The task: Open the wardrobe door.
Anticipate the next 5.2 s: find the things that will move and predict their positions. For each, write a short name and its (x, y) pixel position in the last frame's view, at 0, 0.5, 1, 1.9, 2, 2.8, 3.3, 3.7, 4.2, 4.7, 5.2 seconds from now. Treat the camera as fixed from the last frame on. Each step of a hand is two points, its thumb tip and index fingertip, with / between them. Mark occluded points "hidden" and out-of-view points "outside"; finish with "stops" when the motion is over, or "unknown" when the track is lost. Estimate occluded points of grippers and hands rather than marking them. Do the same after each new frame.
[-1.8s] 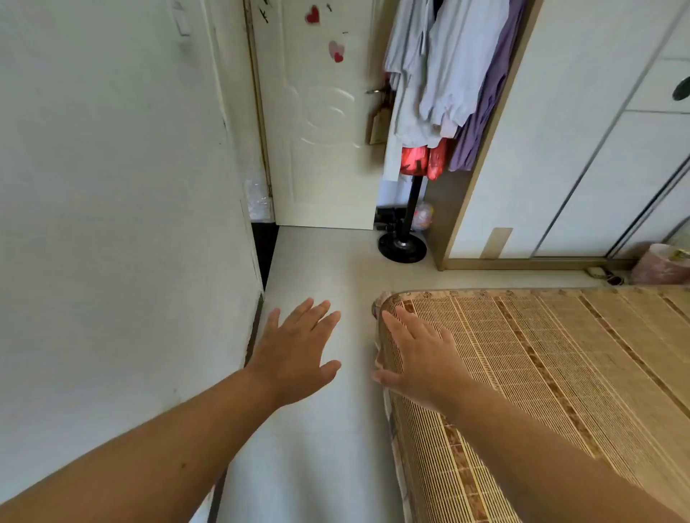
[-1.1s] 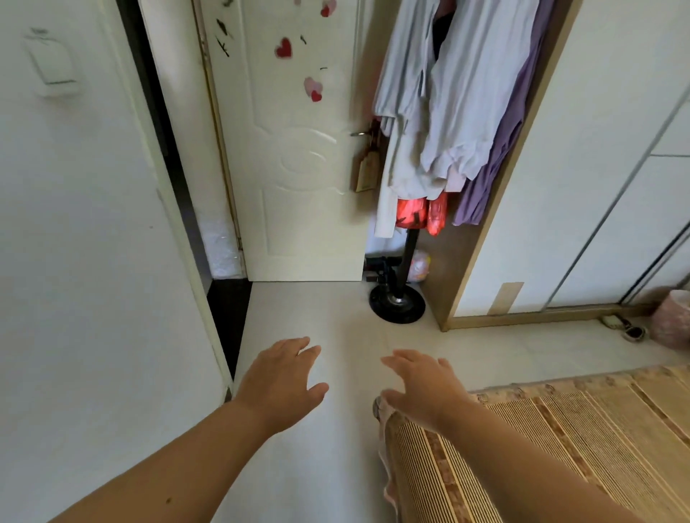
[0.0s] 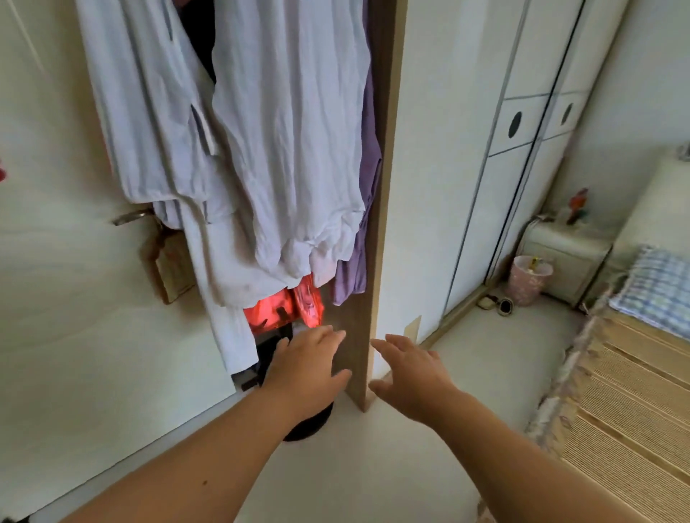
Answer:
white sliding wardrobe door: (442, 162) (442, 162) (442, 162) (403, 46) (404, 36) (437, 40) (445, 35) (459, 31) (489, 31) (530, 22) (555, 11)
left hand: (351, 366)/(344, 325) (396, 271)/(398, 245) (461, 193)/(460, 171) (455, 58)/(460, 25) (453, 48)/(456, 16) (451, 48)/(450, 1) (438, 43)/(416, 13) (428, 36)/(409, 20) (443, 44)/(447, 50) (480, 54)/(486, 37) (502, 56)/(502, 30)
right hand: (366, 378)/(370, 332) (404, 276)/(418, 249) (464, 198)/(472, 173) (464, 35)/(472, 1) (458, 32)/outside (460, 38)/(458, 2) (469, 41)/(463, 13) (476, 42)/(474, 13) (487, 50)/(483, 25) (493, 22)/outside (501, 19)/outside

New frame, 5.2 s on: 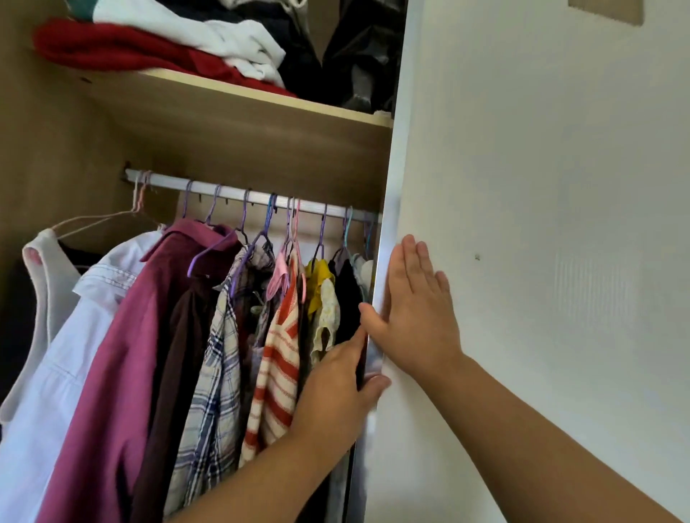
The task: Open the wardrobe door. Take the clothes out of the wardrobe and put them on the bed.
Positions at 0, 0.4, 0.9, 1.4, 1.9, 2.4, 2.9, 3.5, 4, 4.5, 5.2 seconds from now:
white sliding wardrobe door: (539, 291) (585, 291) (586, 302) (471, 443) stops
dark trousers on a white hanger: (19, 313) (19, 313) (19, 313) (19, 313) (19, 313) (19, 313) outside outside outside outside outside
left hand: (391, 372)/(379, 315) (444, 377)/(418, 321) (455, 379)/(425, 327) (289, 383)/(278, 308) outside outside outside outside outside (91, 348)/(117, 302) outside
right hand: (357, 294)/(399, 235) (415, 304)/(449, 245) (431, 308)/(465, 249) (330, 327)/(338, 276) (18, 290)/(49, 244) (17, 219)/(26, 207) (89, 243)/(89, 241) (118, 203)/(119, 208) (120, 216)/(139, 212) (213, 459)/(191, 438) unknown

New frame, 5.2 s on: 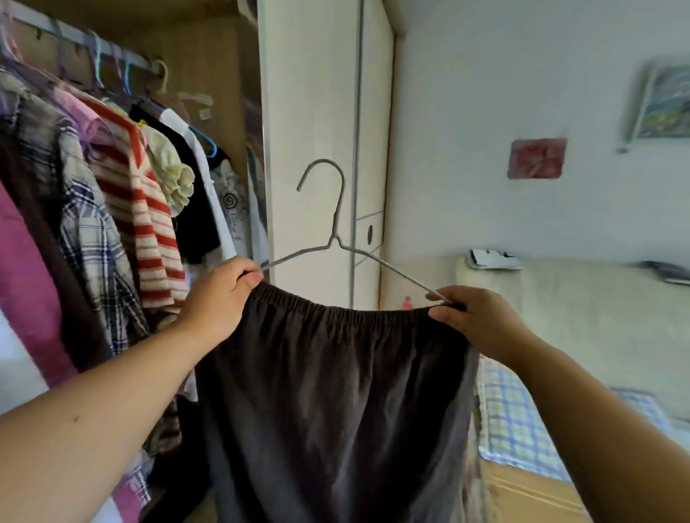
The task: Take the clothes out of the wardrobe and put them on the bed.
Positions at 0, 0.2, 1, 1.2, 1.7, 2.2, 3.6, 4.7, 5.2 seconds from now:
dark trousers on a white hanger: (340, 410) (348, 485) hidden hidden hidden hidden hidden hidden hidden
left hand: (258, 269)/(259, 270) (287, 309)/(291, 308) unknown
right hand: (427, 311)/(420, 302) (477, 390)/(468, 380) unknown

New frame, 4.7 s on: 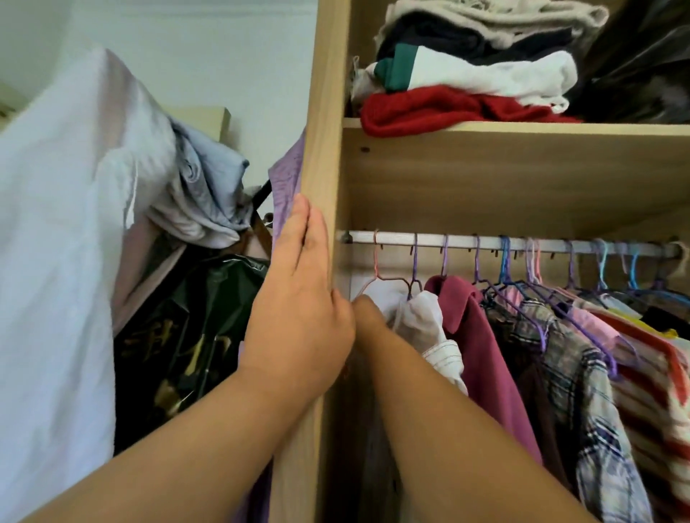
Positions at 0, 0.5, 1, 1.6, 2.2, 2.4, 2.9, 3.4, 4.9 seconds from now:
pink wire hanger: hidden (383, 296) (407, 298) outside outside hidden outside (621, 435) (660, 435)
white jacket with dark stitching: (431, 345) (431, 345) (431, 345) (431, 345) (431, 345) (431, 345) (431, 345) (404, 468) (531, 454)
magenta shirt: (485, 367) (485, 367) (485, 367) (485, 367) (485, 367) (485, 367) (485, 367) (485, 367) (613, 463)

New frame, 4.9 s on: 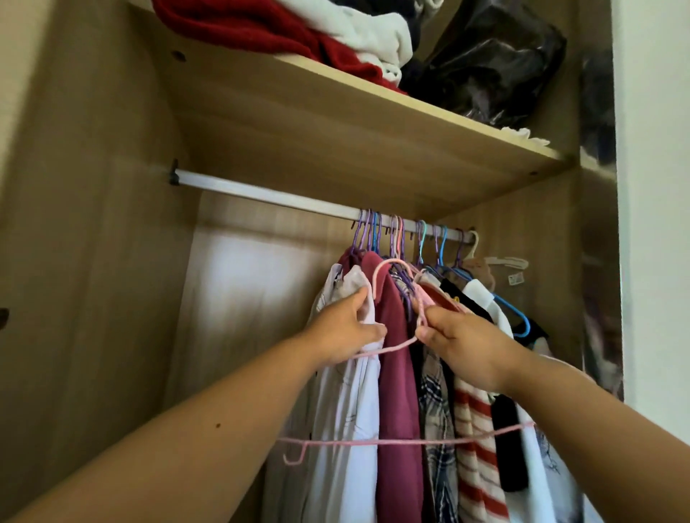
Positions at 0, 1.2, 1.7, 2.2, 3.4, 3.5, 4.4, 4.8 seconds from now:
pink wire hanger: (415, 383) outside outside outside outside outside hidden outside
white jacket with dark stitching: (340, 410) (337, 509) stops
magenta shirt: (397, 410) outside stops
left hand: (389, 330)/(369, 284) outside outside outside outside outside outside outside
right hand: (414, 327)/(437, 341) outside unknown

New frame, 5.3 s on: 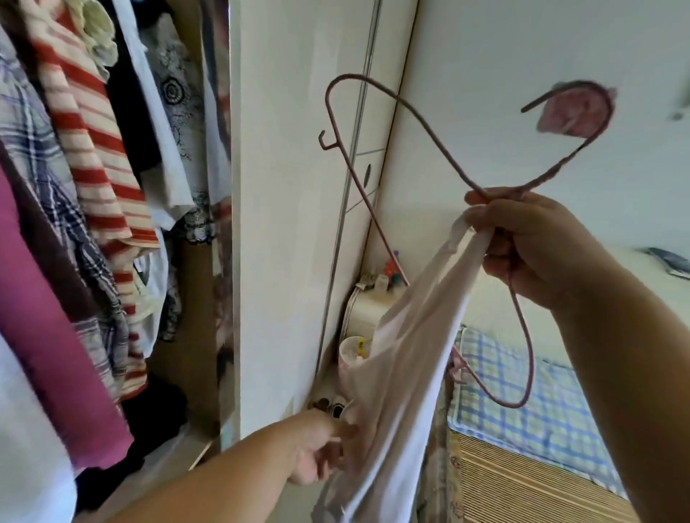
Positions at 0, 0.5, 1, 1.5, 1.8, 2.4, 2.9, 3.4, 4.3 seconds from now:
pink wire hanger: (442, 232) (516, 309) (518, 329) (540, 299) (541, 315) (508, 345) (459, 344) (425, 339) (359, 271)
white tank top: (399, 388) (430, 415) (394, 409) (444, 425) (442, 431) (414, 412) (424, 431) (391, 432) (363, 405)
left hand: (367, 436)/(354, 444) (321, 304)/(330, 322) (317, 342)/(315, 351) (284, 392)/(277, 401) (337, 352)/(337, 355) (367, 254)/(360, 274) (380, 285)/(354, 296) (352, 283)/(326, 294) (279, 247)/(286, 258)
right hand: (466, 218)/(468, 204) (517, 286)/(515, 293) (509, 294)/(506, 295) (544, 264)/(545, 273) (526, 295)/(534, 295) (512, 312)/(506, 331) (469, 336)/(455, 293) (438, 335)/(433, 276) (465, 319)/(453, 312)

